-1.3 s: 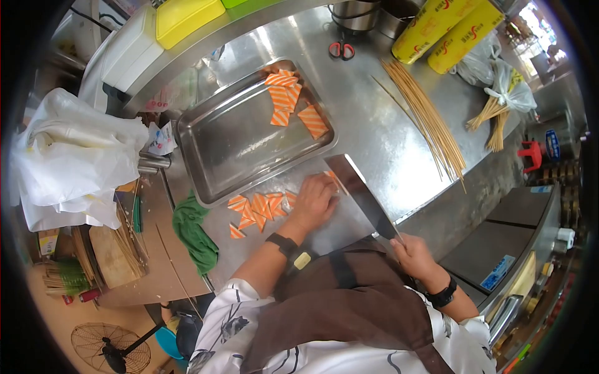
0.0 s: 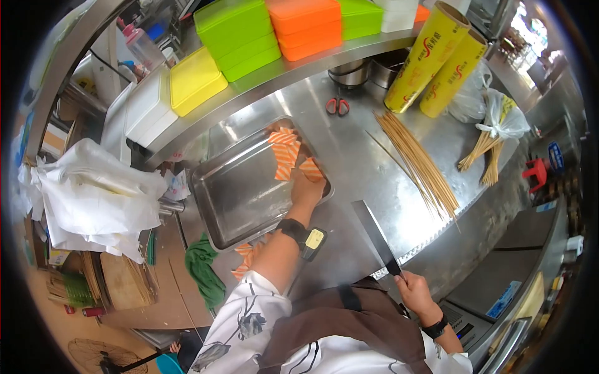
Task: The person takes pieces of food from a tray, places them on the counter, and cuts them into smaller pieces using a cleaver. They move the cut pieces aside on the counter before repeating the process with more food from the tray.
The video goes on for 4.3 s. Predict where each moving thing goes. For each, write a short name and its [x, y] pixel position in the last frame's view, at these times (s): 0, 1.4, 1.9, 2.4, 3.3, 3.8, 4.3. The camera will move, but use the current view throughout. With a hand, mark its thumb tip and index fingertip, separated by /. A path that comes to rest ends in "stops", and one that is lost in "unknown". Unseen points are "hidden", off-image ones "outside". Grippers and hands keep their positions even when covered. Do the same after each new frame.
steel cleaver: [377, 237] [367, 254] [357, 260] [354, 261] [352, 262] [349, 261] [360, 246]
orange-and-white striped food slab: [311, 170] [329, 238] [331, 240] [331, 240] [336, 231] stops
left hand: [322, 177]/[304, 171] [321, 255]/[318, 237] [322, 259]/[328, 251] [322, 258]/[328, 250] [328, 257]/[329, 253] [327, 256]/[328, 251] [331, 242]/[332, 235]
right hand: [397, 277]/[403, 283] [391, 283]/[390, 280] [381, 288]/[382, 283] [379, 287]/[381, 287] [378, 290]/[381, 292] [374, 290]/[379, 291] [383, 285]/[387, 291]

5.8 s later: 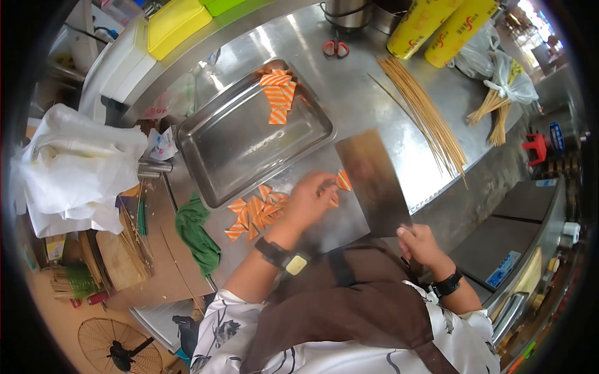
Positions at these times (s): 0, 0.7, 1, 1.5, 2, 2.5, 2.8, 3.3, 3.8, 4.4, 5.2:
steel cleaver: [376, 185] [391, 144] [391, 136] [370, 148] [371, 148] [373, 147] [373, 147] [373, 147] [373, 147] [373, 147] [372, 141]
left hand: [332, 190]/[333, 181] [140, 185]/[149, 179] [127, 186]/[142, 173] [69, 331]/[78, 328] outside [182, 221]/[179, 176] [372, 300]/[339, 146] [402, 304]/[390, 179] [325, 209]/[330, 184] [329, 207]/[330, 196] [277, 130]/[261, 122]
right hand: [399, 231]/[401, 247] [403, 177]/[405, 190] [394, 168]/[397, 179] [342, 215]/[343, 208] [244, 363]/[275, 334] unknown

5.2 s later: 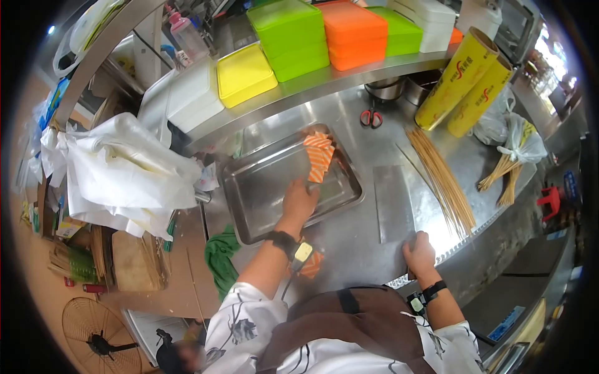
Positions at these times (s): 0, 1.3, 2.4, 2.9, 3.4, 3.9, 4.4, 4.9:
steel cleaver: [394, 206] [407, 216] [375, 254] [371, 250] [376, 251] [375, 257] [379, 251] [396, 242]
orange-and-white striped food slab: [316, 173] [354, 238] [353, 237] [354, 237] [357, 228] [357, 228] [357, 228] [366, 229]
left hand: [316, 188]/[303, 179] [355, 251]/[345, 239] [347, 258]/[351, 251] [348, 258]/[352, 251] [353, 255]/[354, 251] [353, 254]/[354, 251] [348, 251]/[349, 246] [362, 243]/[364, 234]
right hand: [406, 244]/[417, 236] [426, 244]/[423, 241] [412, 272]/[408, 265] [409, 269]/[408, 264] [413, 273]/[414, 269] [411, 277]/[412, 273] [414, 274]/[415, 269] [425, 269]/[426, 266]

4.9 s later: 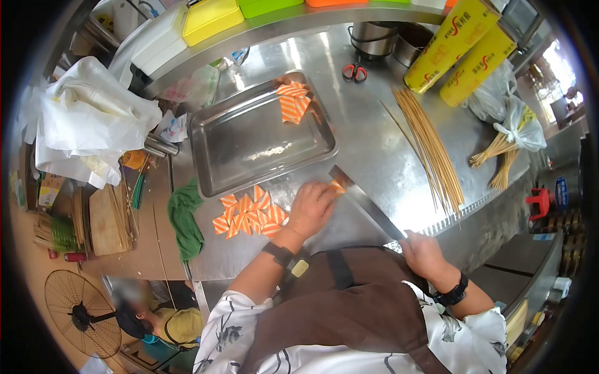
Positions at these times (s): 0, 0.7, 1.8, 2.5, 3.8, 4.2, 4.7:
steel cleaver: [369, 205] [362, 204] [369, 198] [353, 201] [387, 201] [389, 196] [372, 205]
orange-and-white striped food slab: [289, 109] [289, 109] [289, 109] [289, 109] [288, 110] [316, 146] [337, 200]
left hand: [331, 203]/[333, 192] [330, 199]/[334, 194] [335, 203]/[333, 189] [290, 185]/[305, 184] [291, 115]/[282, 113] [318, 159]/[314, 143] [330, 219]/[323, 197]

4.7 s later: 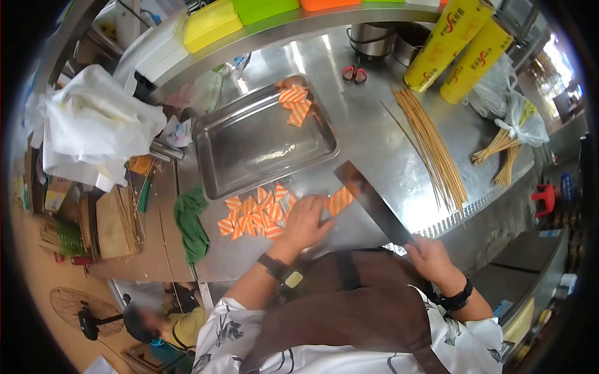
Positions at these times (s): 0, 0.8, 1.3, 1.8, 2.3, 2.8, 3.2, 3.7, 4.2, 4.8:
steel cleaver: [373, 204] [371, 218] [367, 217] [364, 221] [361, 225] [371, 212] [385, 212] [380, 210] [379, 208] [374, 211]
orange-and-white striped food slab: [339, 200] [342, 197] [342, 195] [344, 191] [344, 191] [344, 191] [355, 190] [353, 188] [354, 185] [356, 182]
left hand: [332, 219]/[325, 198] [333, 217]/[335, 210] [332, 217]/[335, 211] [338, 217]/[337, 211] [336, 217]/[338, 213] [331, 214]/[330, 206] [352, 210]/[354, 197] stops
right hand: [407, 247]/[410, 245] [401, 255]/[405, 253] [397, 251]/[402, 249] [396, 259]/[401, 261] [393, 263]/[398, 262] [399, 260]/[403, 263] [412, 256]/[413, 257] [410, 246]/[413, 244] [411, 236]/[412, 232] [409, 233]/[411, 230]

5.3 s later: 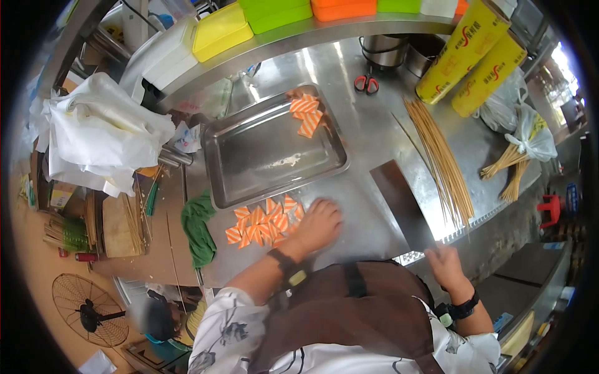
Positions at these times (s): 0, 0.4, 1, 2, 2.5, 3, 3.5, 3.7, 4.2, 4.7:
steel cleaver: [402, 206] [403, 195] [405, 201] [417, 204] [377, 240] [373, 236] [372, 239] [369, 242] [362, 233] [394, 220]
orange-and-white striped food slab: [310, 124] [310, 124] [313, 125] [361, 226] [357, 221] [356, 219] [364, 208] [364, 208] [364, 208] [371, 210]
left hand: [340, 227]/[340, 217] [312, 163]/[306, 149] [318, 134]/[304, 135] [345, 238]/[350, 224] [338, 239]/[347, 232] [341, 239]/[347, 234] [346, 240]/[350, 233] [344, 237]/[352, 232] [338, 234]/[342, 228] [366, 219]/[369, 212]
right hand: [427, 252]/[428, 248] [425, 242]/[428, 243] [429, 244]/[431, 246] [425, 258]/[424, 253] [404, 279]/[406, 278] [397, 273]/[401, 271] [400, 276]/[403, 275] [399, 278]/[402, 278] [391, 272]/[397, 272] [411, 269]/[416, 267]

